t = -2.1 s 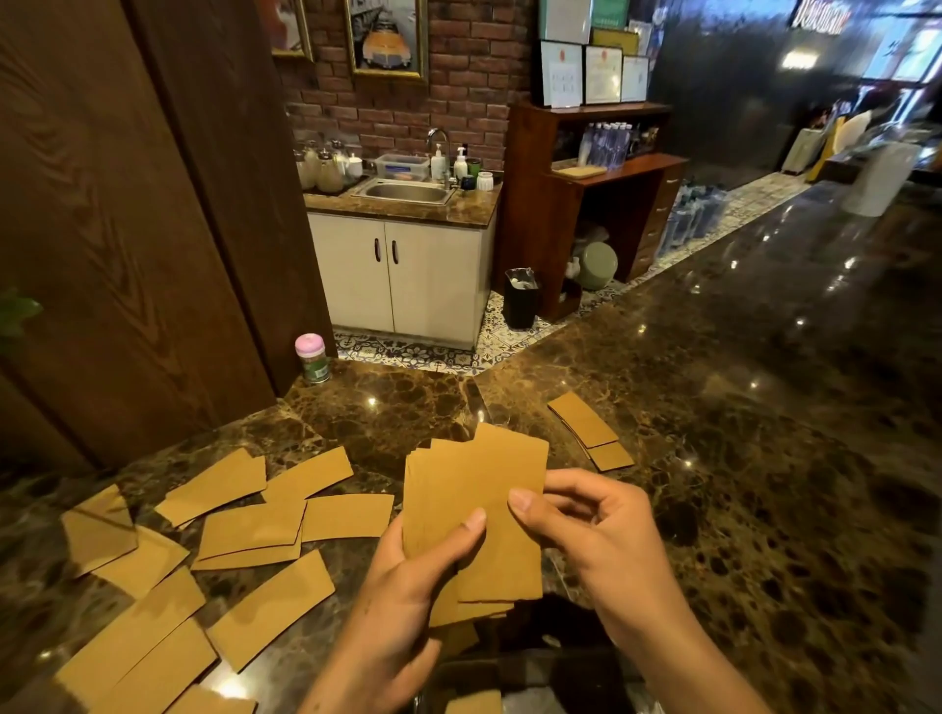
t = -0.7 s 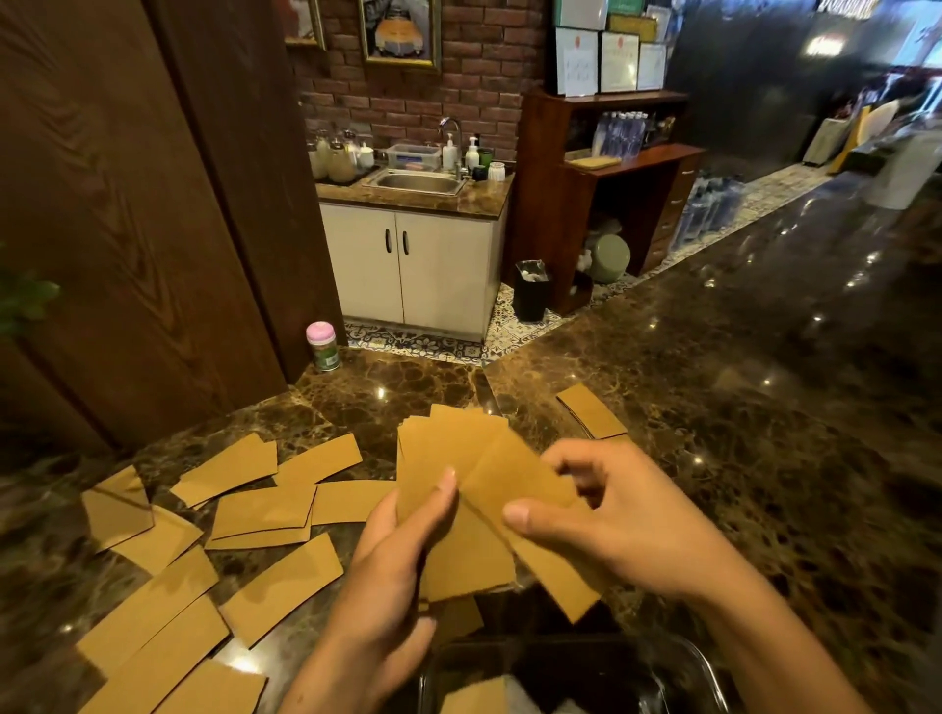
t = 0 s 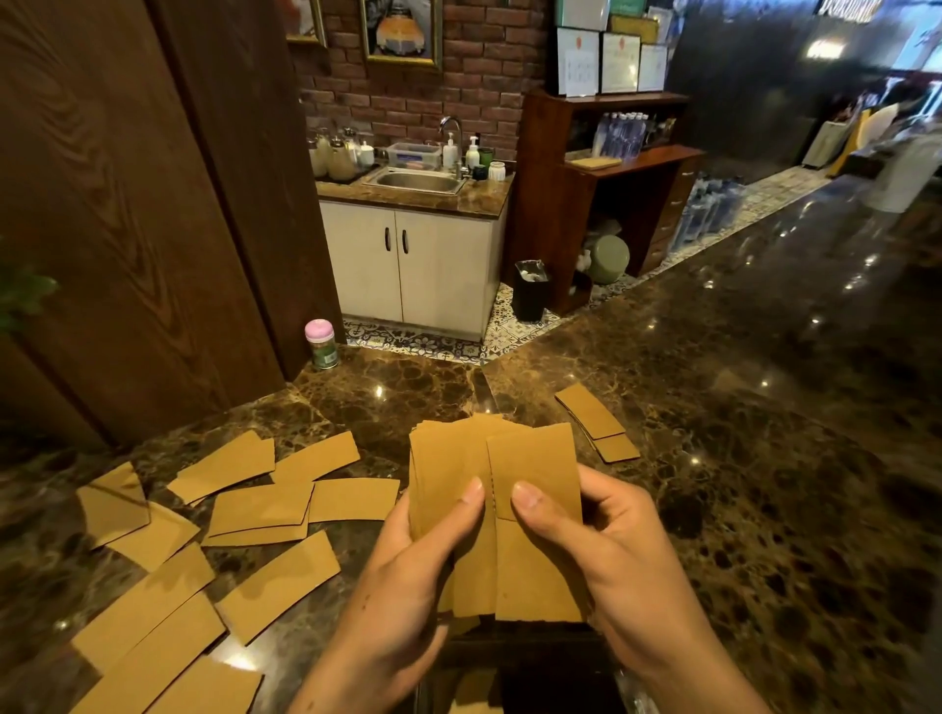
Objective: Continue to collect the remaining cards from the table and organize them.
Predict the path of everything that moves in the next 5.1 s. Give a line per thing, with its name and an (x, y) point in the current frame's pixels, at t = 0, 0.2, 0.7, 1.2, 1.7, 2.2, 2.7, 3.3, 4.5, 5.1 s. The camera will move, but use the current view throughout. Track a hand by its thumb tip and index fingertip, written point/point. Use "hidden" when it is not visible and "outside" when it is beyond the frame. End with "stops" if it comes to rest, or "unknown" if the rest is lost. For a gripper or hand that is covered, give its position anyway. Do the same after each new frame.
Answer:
stack of brown cardboard cards: (493, 518) (495, 517) (458, 511) (471, 505) (476, 514) (490, 498) (485, 517) (480, 510) (499, 520) (499, 507)
left hand: (485, 501)/(481, 458) (490, 503)/(483, 467) (459, 464)/(459, 455) (517, 559)/(480, 492) (495, 547)/(442, 482) (502, 544)/(453, 474) (478, 501)/(451, 464) (473, 519)/(437, 462) (478, 515)/(449, 477) (463, 504)/(461, 475)
right hand: (525, 494)/(507, 466) (528, 486)/(512, 460) (570, 499)/(562, 454) (594, 614)/(556, 609) (549, 488)/(550, 492) (541, 469)/(523, 451) (539, 488)/(509, 456) (535, 482)/(509, 460) (542, 503)/(528, 507) (545, 478)/(528, 448)

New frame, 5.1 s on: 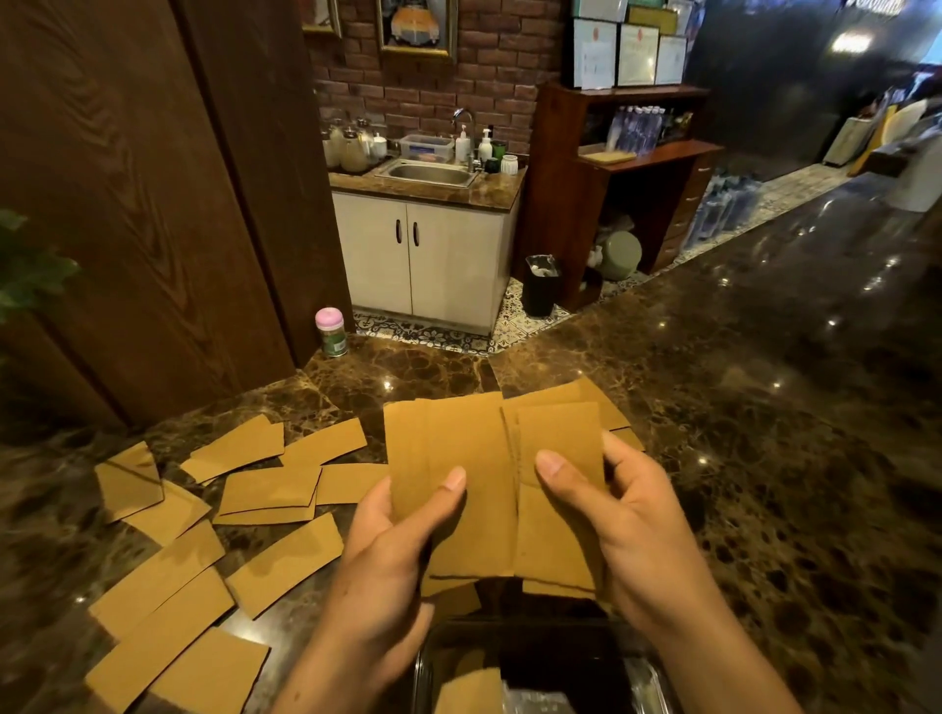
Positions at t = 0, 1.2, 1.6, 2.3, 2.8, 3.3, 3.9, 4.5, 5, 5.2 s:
stack of brown cardboard cards: (500, 489) (520, 469) (528, 482) (511, 487) (507, 488) (504, 482) (477, 516) (510, 461) (529, 464) (535, 465)
left hand: (465, 484)/(464, 457) (481, 470)/(453, 443) (517, 490)/(522, 481) (489, 494)/(487, 473) (464, 481)/(466, 452) (467, 473)/(466, 452) (455, 468)/(475, 464) (491, 519)/(477, 472) (444, 464)/(452, 436) (445, 468)/(435, 438)
right hand: (546, 461)/(530, 432) (561, 441)/(549, 415) (535, 433)/(527, 414) (533, 473)/(513, 456) (558, 461)/(533, 432) (543, 464)/(521, 433) (567, 564)/(499, 536) (548, 435)/(519, 421) (553, 437)/(524, 419) (560, 436)/(528, 415)

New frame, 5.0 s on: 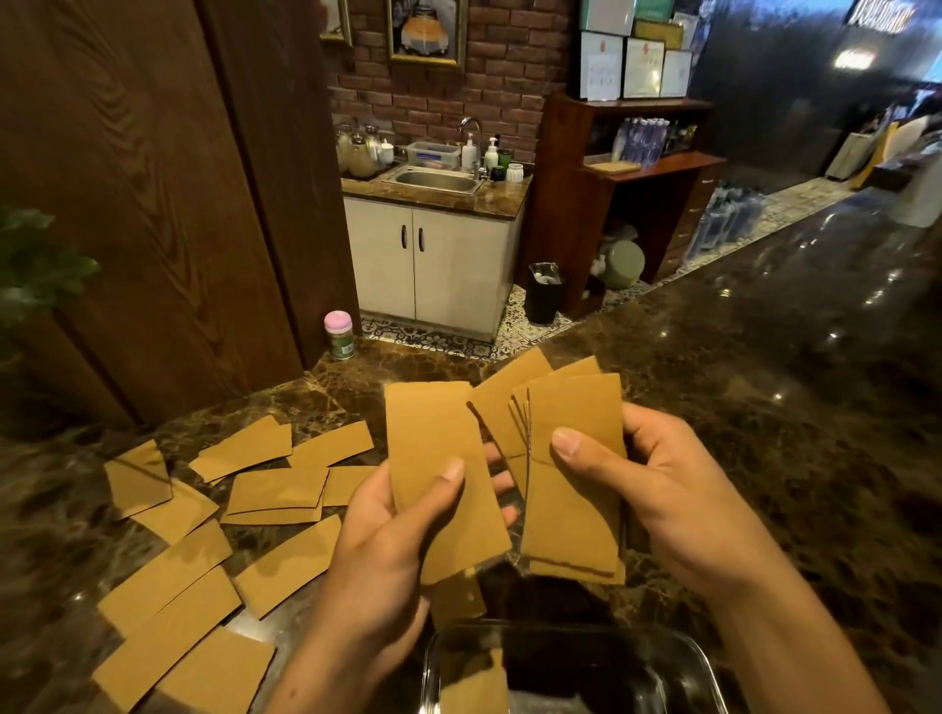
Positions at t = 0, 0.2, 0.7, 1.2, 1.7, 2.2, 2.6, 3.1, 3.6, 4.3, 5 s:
stack of brown cardboard cards: (545, 468) (551, 469) (537, 470) (482, 516) (539, 454) (566, 438) (576, 452) (530, 467) (535, 471) (484, 519) (500, 569)
left hand: (461, 467)/(467, 439) (462, 470)/(451, 441) (465, 465)/(455, 450) (490, 513)/(492, 475) (523, 539)/(505, 474) (475, 464)/(497, 427) (466, 474)/(461, 428) (476, 469)/(482, 448) (475, 476)/(446, 406) (495, 492)/(532, 470) (543, 506)/(544, 444)
right hand: (569, 442)/(539, 424) (576, 441)/(543, 420) (559, 449)/(532, 422) (584, 587)/(499, 536) (568, 422)/(536, 402) (609, 400)/(579, 373) (606, 438)/(570, 409) (567, 469)/(535, 451) (554, 445)/(533, 412) (488, 504)/(548, 369) (488, 697)/(519, 545)

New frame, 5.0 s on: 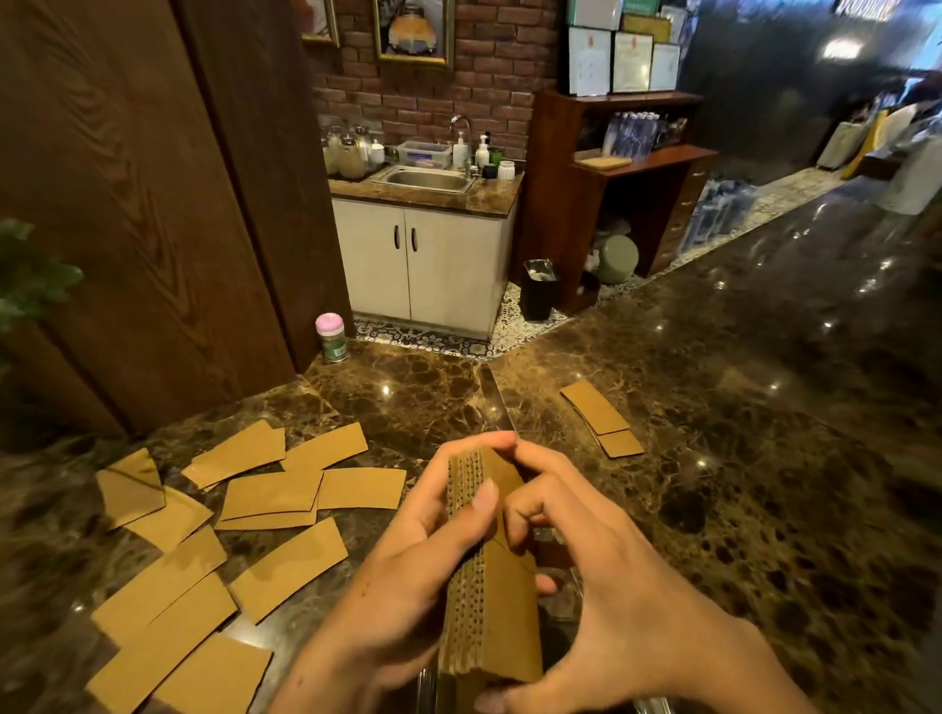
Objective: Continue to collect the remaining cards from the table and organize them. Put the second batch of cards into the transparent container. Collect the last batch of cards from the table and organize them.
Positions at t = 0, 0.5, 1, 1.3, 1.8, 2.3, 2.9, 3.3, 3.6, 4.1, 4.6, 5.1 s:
stack of brown cardboard cards: (489, 567) (590, 630) (660, 674) outside outside (534, 703) stops
bunch of brown cardboard cards: (163, 640) (163, 640) (163, 640) (163, 640) (163, 640) (175, 626) (158, 641) (186, 551) (179, 550) (178, 679) (290, 487) (387, 457)

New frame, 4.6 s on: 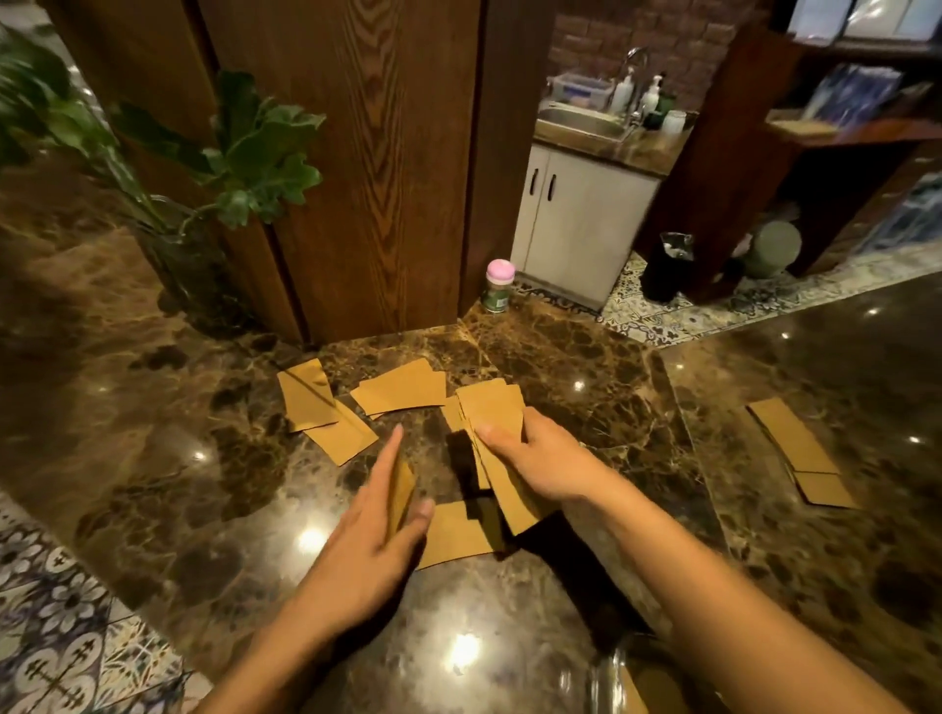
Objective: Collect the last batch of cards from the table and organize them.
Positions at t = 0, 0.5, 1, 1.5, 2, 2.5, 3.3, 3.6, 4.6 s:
bunch of brown cardboard cards: (493, 453) (631, 458) (780, 581) (932, 699) (925, 654) outside (908, 624) (923, 629) (915, 601)
left hand: (439, 498)/(411, 425) (606, 441)/(580, 384) (705, 447)/(723, 432) (829, 522)/(800, 473) (835, 607)/(791, 547) (838, 630)/(838, 570) (815, 567)/(738, 505) (787, 578)/(726, 501) (738, 535)/(697, 487)
right hand: (474, 424)/(492, 419) (637, 428)/(584, 430) (670, 653)/(705, 517) outside/(782, 577) (823, 630)/(822, 520) (929, 618)/(887, 541) (845, 651)/(811, 563) (931, 592)/(884, 522) (907, 563)/(863, 490)

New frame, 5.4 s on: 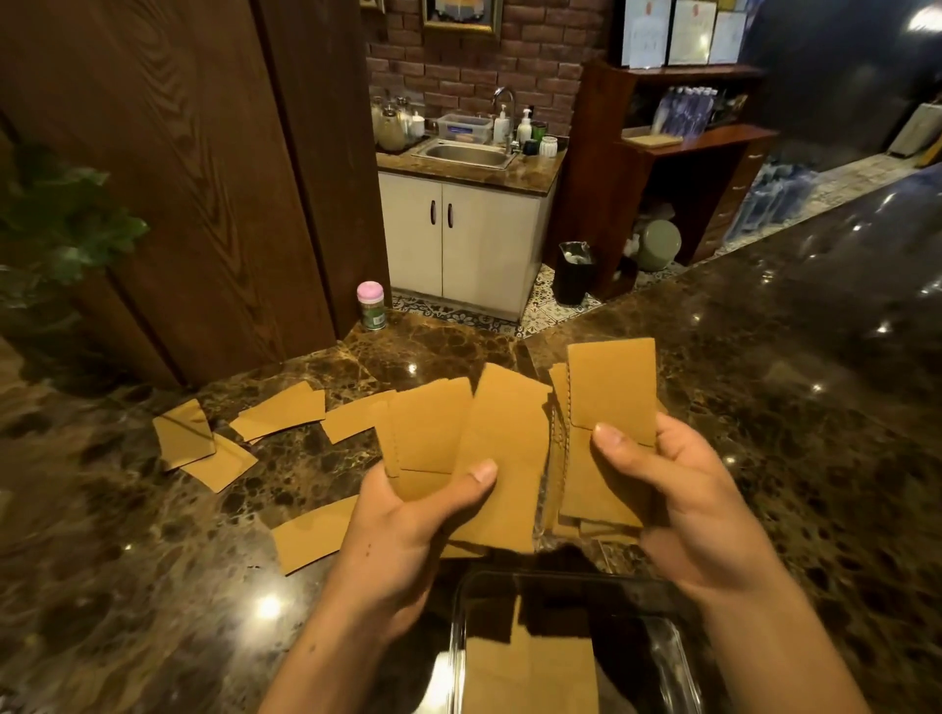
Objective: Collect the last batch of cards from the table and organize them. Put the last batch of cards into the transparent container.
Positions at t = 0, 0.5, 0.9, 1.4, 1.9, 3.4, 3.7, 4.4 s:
bunch of brown cardboard cards: (523, 449) (519, 445) (519, 475) (524, 463) (522, 485) hidden (703, 710) (627, 700)
left hand: (491, 479)/(472, 432) (477, 465)/(449, 415) (506, 461)/(482, 427) (501, 464)/(500, 439) (518, 466)/(552, 462) unknown
right hand: (592, 425)/(576, 400) (592, 430)/(575, 389) (551, 479)/(529, 433) (564, 452)/(537, 417) (503, 508)/(557, 392) unknown

